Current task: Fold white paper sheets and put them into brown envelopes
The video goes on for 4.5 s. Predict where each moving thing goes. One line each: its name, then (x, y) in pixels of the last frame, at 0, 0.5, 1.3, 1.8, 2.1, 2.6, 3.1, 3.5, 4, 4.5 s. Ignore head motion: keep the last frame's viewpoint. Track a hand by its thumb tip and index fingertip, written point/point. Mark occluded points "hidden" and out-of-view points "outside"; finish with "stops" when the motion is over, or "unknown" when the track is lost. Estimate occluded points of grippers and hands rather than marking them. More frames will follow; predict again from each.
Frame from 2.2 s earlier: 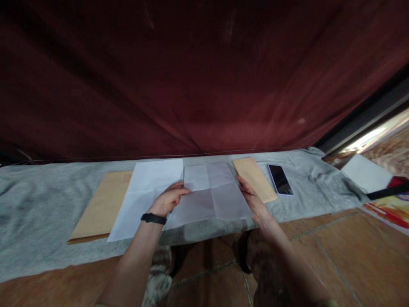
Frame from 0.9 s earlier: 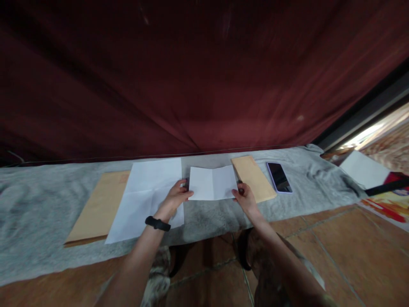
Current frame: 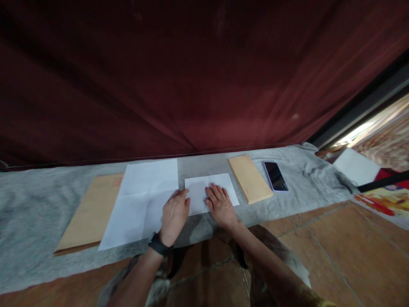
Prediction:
left hand: (190, 199)/(191, 189) (217, 194)/(211, 181) (203, 192)/(198, 180) (210, 194)/(210, 181) (206, 193)/(204, 180) (203, 194)/(198, 181) (197, 195)/(192, 182) (199, 201)/(201, 185) (210, 209)/(205, 193) (205, 207)/(207, 193)
right hand: (208, 201)/(206, 189) (216, 198)/(212, 185) (222, 193)/(224, 182) (206, 188)/(205, 178) (209, 191)/(210, 180) (216, 192)/(218, 180) (219, 193)/(222, 180) (219, 194)/(220, 181) (215, 197)/(214, 185) (214, 190)/(213, 179)

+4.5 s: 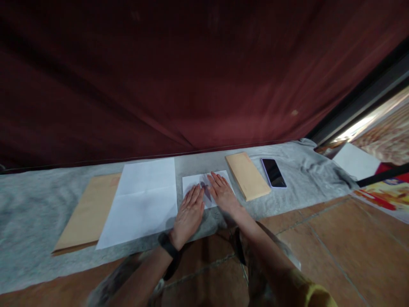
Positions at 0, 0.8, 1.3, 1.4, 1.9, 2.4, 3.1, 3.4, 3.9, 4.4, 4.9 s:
left hand: (201, 205)/(203, 192) (200, 194)/(198, 181) (211, 210)/(212, 196) (209, 210)/(211, 197) (200, 211)/(213, 204) (189, 206)/(203, 197) (200, 197)/(201, 195) (197, 192)/(197, 198) (196, 193)/(194, 198) (196, 194)/(192, 190) (195, 195)/(192, 189)
right hand: (211, 188)/(210, 177) (214, 185)/(213, 175) (215, 178)/(213, 170) (215, 178)/(214, 171) (214, 176)/(216, 173) (225, 182)/(224, 183) (233, 186)/(229, 186) (228, 187)/(227, 187) (225, 189)/(227, 194) (224, 191)/(228, 192) (218, 191)/(218, 187)

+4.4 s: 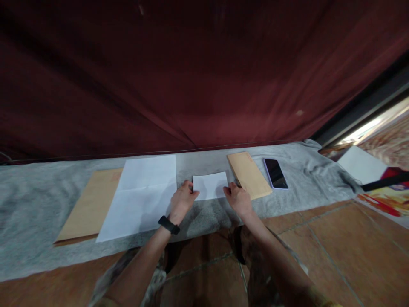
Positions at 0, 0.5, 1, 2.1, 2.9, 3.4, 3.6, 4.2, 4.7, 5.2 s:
left hand: (197, 192)/(193, 188) (196, 193)/(193, 187) (202, 195)/(207, 184) (208, 199)/(202, 186) (215, 213)/(210, 197) (230, 210)/(225, 194) (234, 210)/(229, 197) (201, 212)/(212, 197) (195, 195)/(202, 183) (197, 193)/(200, 182)
right hand: (226, 189)/(229, 191) (219, 189)/(220, 185) (212, 196)/(210, 185) (214, 193)/(210, 184) (221, 187)/(212, 184) (224, 186)/(215, 183) (224, 185)/(216, 182) (219, 191)/(214, 186) (209, 191)/(207, 184) (221, 190)/(218, 180)

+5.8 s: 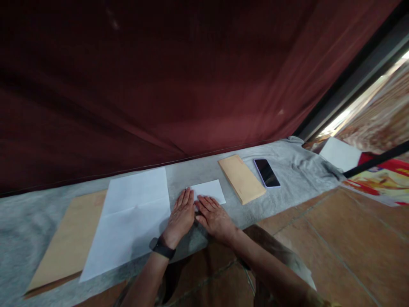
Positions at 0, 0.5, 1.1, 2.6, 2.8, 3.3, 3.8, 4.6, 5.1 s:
left hand: (191, 206)/(193, 192) (189, 207)/(193, 193) (214, 225)/(211, 209) (214, 227)/(205, 210) (214, 225)/(204, 208) (212, 223)/(206, 207) (201, 209)/(203, 204) (193, 205)/(197, 193) (193, 206)/(196, 194)
right hand: (197, 219)/(195, 203) (212, 220)/(207, 204) (214, 217)/(210, 205) (190, 198)/(187, 192) (195, 197)/(193, 189) (210, 197)/(210, 187) (215, 202)/(216, 191) (202, 221)/(197, 210) (219, 215)/(214, 205)

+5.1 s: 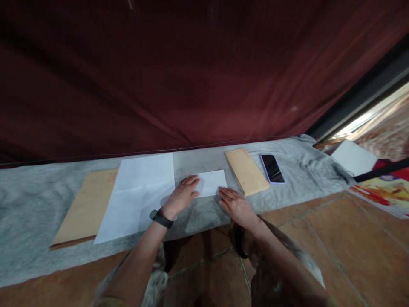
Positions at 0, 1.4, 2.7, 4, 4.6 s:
left hand: (196, 192)/(200, 181) (214, 201)/(212, 187) (208, 197)/(202, 182) (200, 191)/(197, 178) (211, 202)/(207, 189)
right hand: (220, 203)/(217, 193) (223, 197)/(219, 192) (220, 191)/(217, 183) (215, 185)/(216, 174) (204, 190)/(200, 184)

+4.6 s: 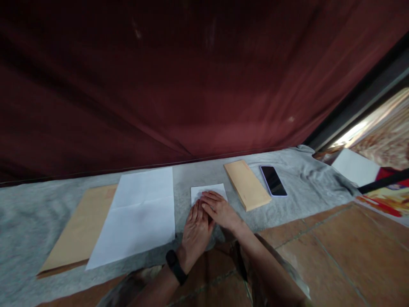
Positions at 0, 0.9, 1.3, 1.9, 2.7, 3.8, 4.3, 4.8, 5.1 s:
white paper sheet: (209, 197) (209, 197) (209, 198) (208, 199) (209, 197) (209, 197) (211, 197) (215, 188) (210, 196)
left hand: (211, 219)/(208, 205) (197, 227)/(205, 214) (195, 229)/(200, 214) (201, 225)/(199, 211) (210, 226)/(210, 210) (194, 209)/(193, 200) (205, 207)/(204, 206) (199, 199)/(198, 196) (199, 201)/(196, 193)
right hand: (204, 205)/(200, 199) (200, 199)/(199, 190) (203, 210)/(201, 201) (222, 219)/(216, 208) (216, 224)/(212, 209) (220, 216)/(216, 205) (214, 213)/(209, 203) (227, 193)/(227, 193) (221, 200)/(224, 200)

